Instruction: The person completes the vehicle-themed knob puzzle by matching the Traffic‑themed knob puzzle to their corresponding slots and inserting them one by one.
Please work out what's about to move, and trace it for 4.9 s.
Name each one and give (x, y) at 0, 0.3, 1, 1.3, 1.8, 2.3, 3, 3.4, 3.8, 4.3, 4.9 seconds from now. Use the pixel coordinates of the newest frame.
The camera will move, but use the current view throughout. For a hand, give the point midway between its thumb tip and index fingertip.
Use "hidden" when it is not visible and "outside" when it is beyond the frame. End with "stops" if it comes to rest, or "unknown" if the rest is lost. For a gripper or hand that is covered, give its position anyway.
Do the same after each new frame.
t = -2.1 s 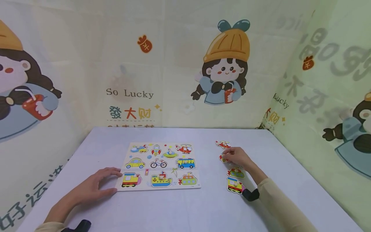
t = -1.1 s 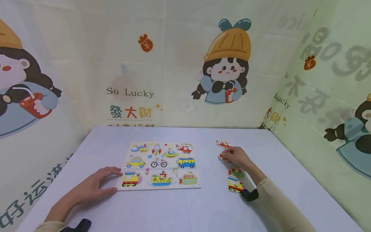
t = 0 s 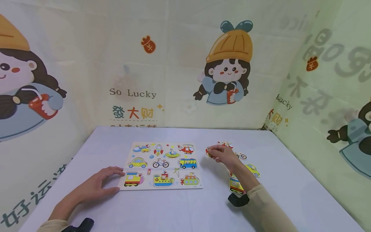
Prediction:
rocket puzzle piece: (210, 153) (203, 153) (188, 153) (181, 153) (170, 153) (162, 152) (158, 151) stops
right hand: (208, 152) (201, 152) (186, 152) (179, 152) (168, 152) (160, 151) (156, 150) (156, 150) (156, 151) (156, 148) (166, 143)

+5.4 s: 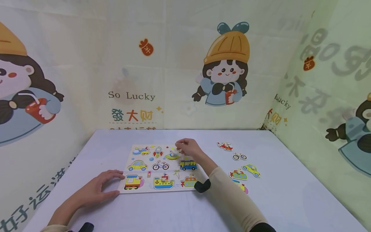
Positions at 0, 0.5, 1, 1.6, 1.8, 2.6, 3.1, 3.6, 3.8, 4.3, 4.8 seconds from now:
red helicopter puzzle piece: (225, 146) (225, 146) (225, 146) hidden hidden (223, 147) (223, 146) (218, 146) (213, 145) (205, 145) (195, 145)
right hand: (175, 145) (186, 145) (199, 145) (216, 145) (220, 145) (225, 146) (225, 147) (220, 146) (215, 145) (206, 146) (195, 145)

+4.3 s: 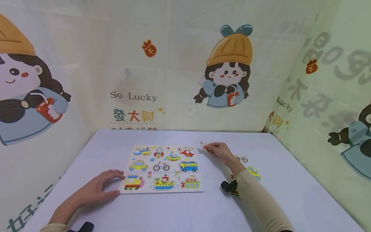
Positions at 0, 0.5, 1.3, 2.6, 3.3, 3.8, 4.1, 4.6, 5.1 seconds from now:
red helicopter puzzle piece: (206, 147) (196, 147) (185, 151) stops
right hand: (207, 148) (196, 146) (186, 151) (191, 148) (203, 150) (213, 154) (220, 160) (231, 173) (236, 186)

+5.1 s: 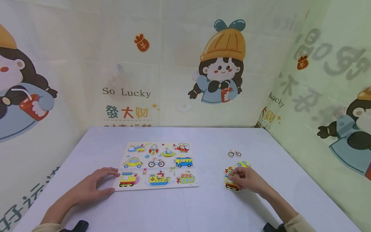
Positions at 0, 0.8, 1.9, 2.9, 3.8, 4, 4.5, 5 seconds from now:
yellow and red train puzzle piece: (231, 183) (230, 182) (211, 170) (189, 171) (163, 173) (157, 174) (138, 177) (128, 180)
right hand: (231, 180) (231, 183) (210, 172) (188, 172) (161, 175) (155, 176) (136, 179) (126, 183)

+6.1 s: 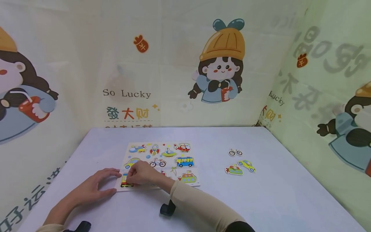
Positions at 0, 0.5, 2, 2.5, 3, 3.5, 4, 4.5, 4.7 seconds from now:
right hand: (126, 184) (132, 175) (172, 166) (189, 167) (203, 166) (220, 165) (230, 167) (233, 171) (233, 171)

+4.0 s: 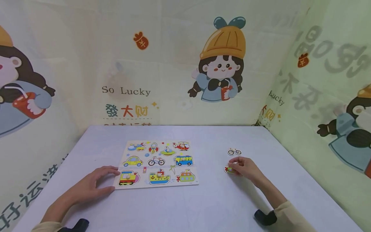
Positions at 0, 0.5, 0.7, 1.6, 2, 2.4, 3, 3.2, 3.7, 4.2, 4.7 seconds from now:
green submarine puzzle piece: (232, 169) (231, 169) (231, 169) (219, 168) (209, 169) (198, 172) (186, 177) stops
right hand: (230, 166) (232, 170) (233, 170) (220, 168) (209, 169) (197, 172) (185, 177) (183, 178) (184, 179) (196, 164) (211, 153)

